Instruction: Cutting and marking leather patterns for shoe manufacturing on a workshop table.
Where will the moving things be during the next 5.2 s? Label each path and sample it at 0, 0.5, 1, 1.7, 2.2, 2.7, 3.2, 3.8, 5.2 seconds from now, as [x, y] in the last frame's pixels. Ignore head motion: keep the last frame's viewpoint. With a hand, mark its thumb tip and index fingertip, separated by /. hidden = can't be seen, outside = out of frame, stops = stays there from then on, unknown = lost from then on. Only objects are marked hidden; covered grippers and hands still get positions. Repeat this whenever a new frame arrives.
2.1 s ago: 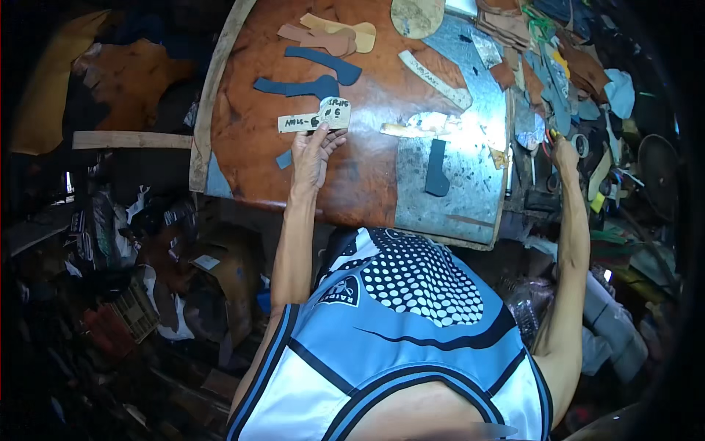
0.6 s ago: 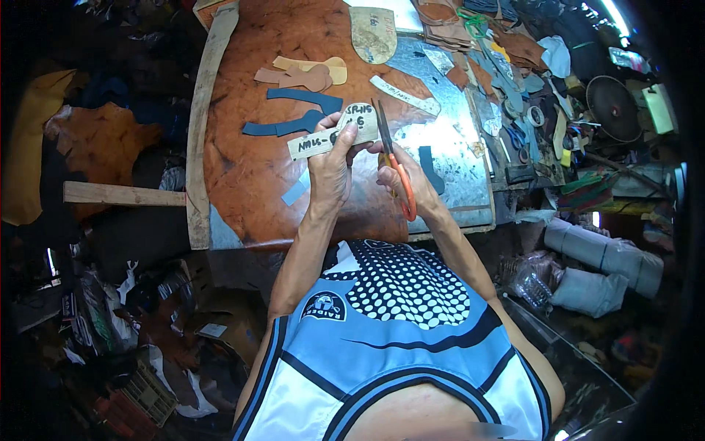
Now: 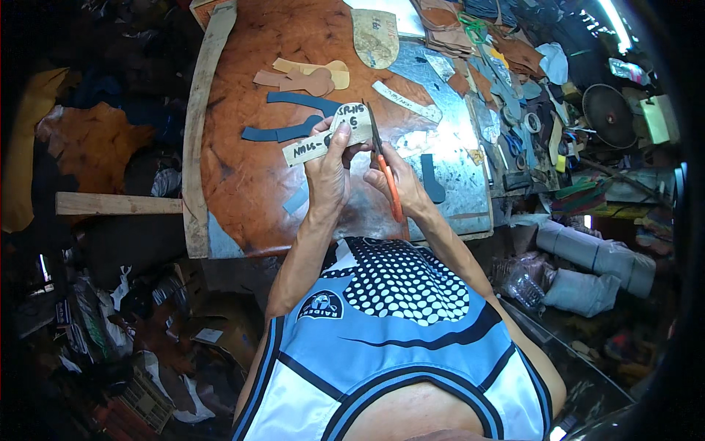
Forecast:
cardboard pattern with black handwriting: [331, 137] [335, 142] [343, 145] [349, 151] [350, 153] [353, 159] stops
scissors with orange and yellow handles: [382, 161] [387, 165] [391, 168] [396, 170] [397, 174] [400, 177] [402, 183] [406, 192] [403, 198]
left hand: [343, 126]/[338, 115] [348, 132]/[341, 123] [357, 137]/[347, 125] [364, 143]/[358, 135] [366, 148]/[359, 138] [371, 155]/[365, 146] [371, 155]/[366, 147] [375, 163]/[371, 154] [384, 174]/[387, 176]
right hand: [360, 176]/[363, 150] [372, 173]/[371, 155] [381, 177]/[379, 164] [382, 180]/[384, 166] [388, 183]/[386, 170] [387, 185]/[389, 172] [393, 192]/[390, 176] [401, 203]/[397, 190] [397, 209]/[393, 197]

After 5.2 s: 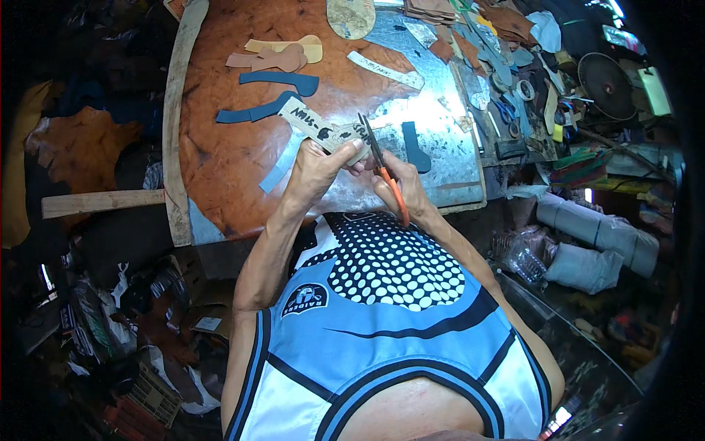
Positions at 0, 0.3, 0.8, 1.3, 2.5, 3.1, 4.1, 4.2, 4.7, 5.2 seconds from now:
cardboard pattern with black handwriting: [325, 130] [327, 132] [331, 135] [332, 134] [339, 131] [346, 131] [348, 130] [348, 130] [352, 130] [356, 130]
scissors with orange and yellow handles: [382, 170] [383, 173] [384, 174] [385, 178] [384, 179] stops
right hand: [376, 181]/[372, 169] [378, 184]/[373, 171] [377, 186]/[371, 170] [381, 190]/[376, 178] [377, 189]/[375, 178] [381, 195]/[376, 183] stops

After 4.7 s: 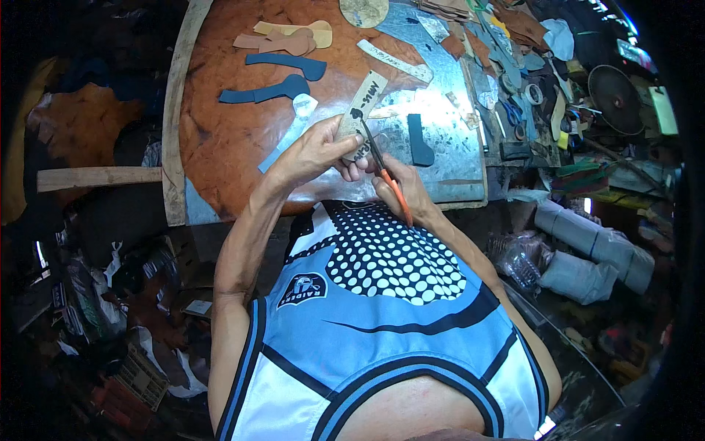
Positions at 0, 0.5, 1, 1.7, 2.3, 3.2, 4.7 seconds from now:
cardboard pattern with black handwriting: [357, 116] [361, 116] [363, 121] [364, 124] [365, 119] [378, 121] [394, 133]
scissors with orange and yellow handles: [383, 172] [385, 173] [383, 173] [382, 175] [392, 179] [421, 87] [417, 175]
left hand: [361, 136]/[360, 140] [363, 137]/[361, 141] [367, 142]/[365, 148] [367, 145]/[365, 150] [369, 139]/[368, 140] [378, 137]/[377, 138] [385, 132]/[380, 137]
right hand: [375, 182]/[375, 174] [380, 186]/[377, 174] [374, 181]/[372, 171] [377, 187]/[372, 174] [387, 197]/[380, 176] [403, 96]/[395, 85] [396, 175]/[392, 155]

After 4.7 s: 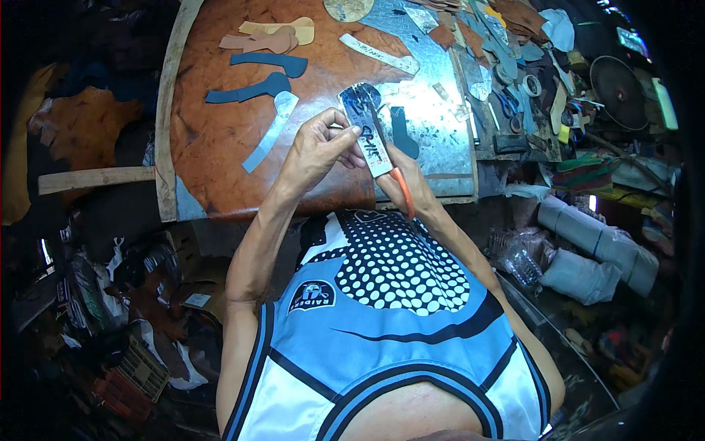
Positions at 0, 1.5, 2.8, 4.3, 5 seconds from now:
cardboard pattern with black handwriting: [366, 129] [358, 135] [355, 132] [345, 124] [392, 130]
scissors with orange and yellow handles: [394, 171] [384, 166] [421, 148] [427, 137] [464, 115]
left hand: [356, 128]/[353, 133] [349, 132]/[348, 137] [346, 132]/[344, 136] [335, 125]/[336, 130] [379, 116]/[410, 135]
right hand: [372, 171]/[368, 151] [369, 172]/[364, 157] [401, 150]/[398, 137] [414, 132]/[415, 128] [445, 117]/[447, 103]

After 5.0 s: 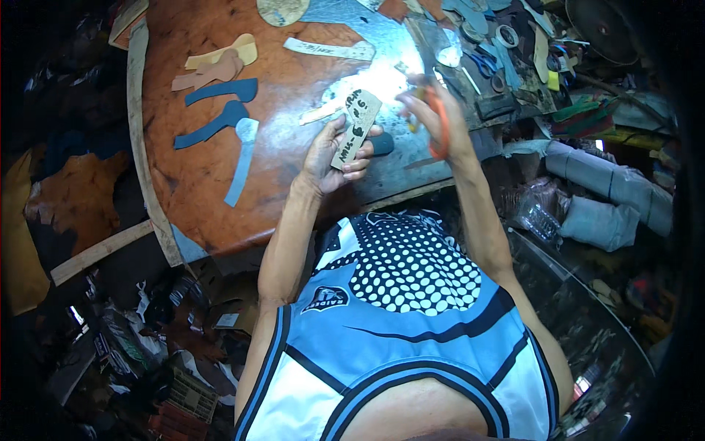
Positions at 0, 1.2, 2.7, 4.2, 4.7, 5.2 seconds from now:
cardboard pattern with black handwriting: [356, 129] [378, 152] [378, 122] [377, 105] stops
scissors with orange and yellow handles: [430, 94] [417, 142] [412, 127] stops
yellow-brown spotted template: [428, 88] [428, 88] [378, 109] [383, 102] stops
left hand: [338, 118]/[376, 129] [365, 162]/[369, 162] [370, 118]/[365, 103] [370, 109]/[369, 95] [355, 99]/[358, 85] [355, 96]/[356, 86]
right hand: [408, 101]/[409, 84] [406, 156]/[399, 143] [406, 108]/[403, 108] [418, 119]/[406, 93] stops

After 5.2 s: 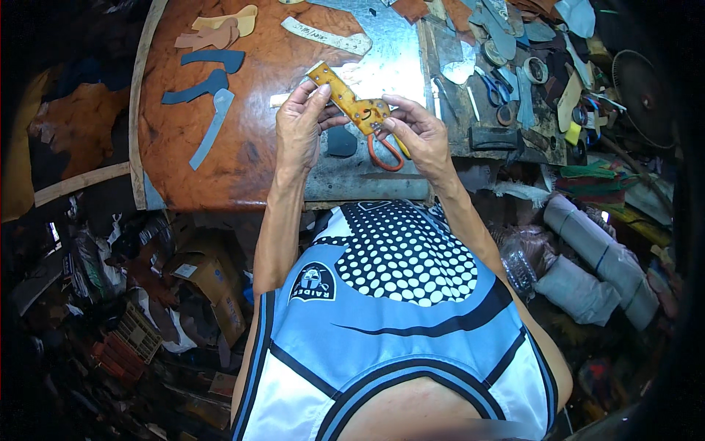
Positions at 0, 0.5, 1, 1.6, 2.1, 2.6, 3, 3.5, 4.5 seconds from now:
cardboard pattern with black handwriting: [345, 101] [344, 106] [335, 141] [335, 152] [337, 154] [339, 153] [335, 144] [339, 131] [325, 124]
yellow-brown spotted template: [350, 101] [348, 104] [332, 126] [335, 151] [337, 152] [338, 151] [337, 139] [337, 129] [311, 132]
thin dark marking tool: [446, 99] [446, 99] [446, 99] [444, 94] [383, 127] [401, 141] [463, 96] stops
left hand: [324, 88]/[331, 79] [325, 89]/[333, 80] [330, 112]/[334, 110] [343, 131]/[347, 134] [348, 133]/[348, 139] [348, 132]/[351, 135] [355, 131]/[345, 124] [349, 117]/[347, 106] [336, 105]/[334, 107]
right hand: [388, 122]/[381, 99] [385, 129]/[379, 106] [418, 122]/[419, 113] [428, 99]/[428, 99] [363, 130]/[358, 125] [384, 142]/[383, 135] [454, 105]/[468, 112] [396, 149]/[398, 124] [372, 144]/[369, 126]

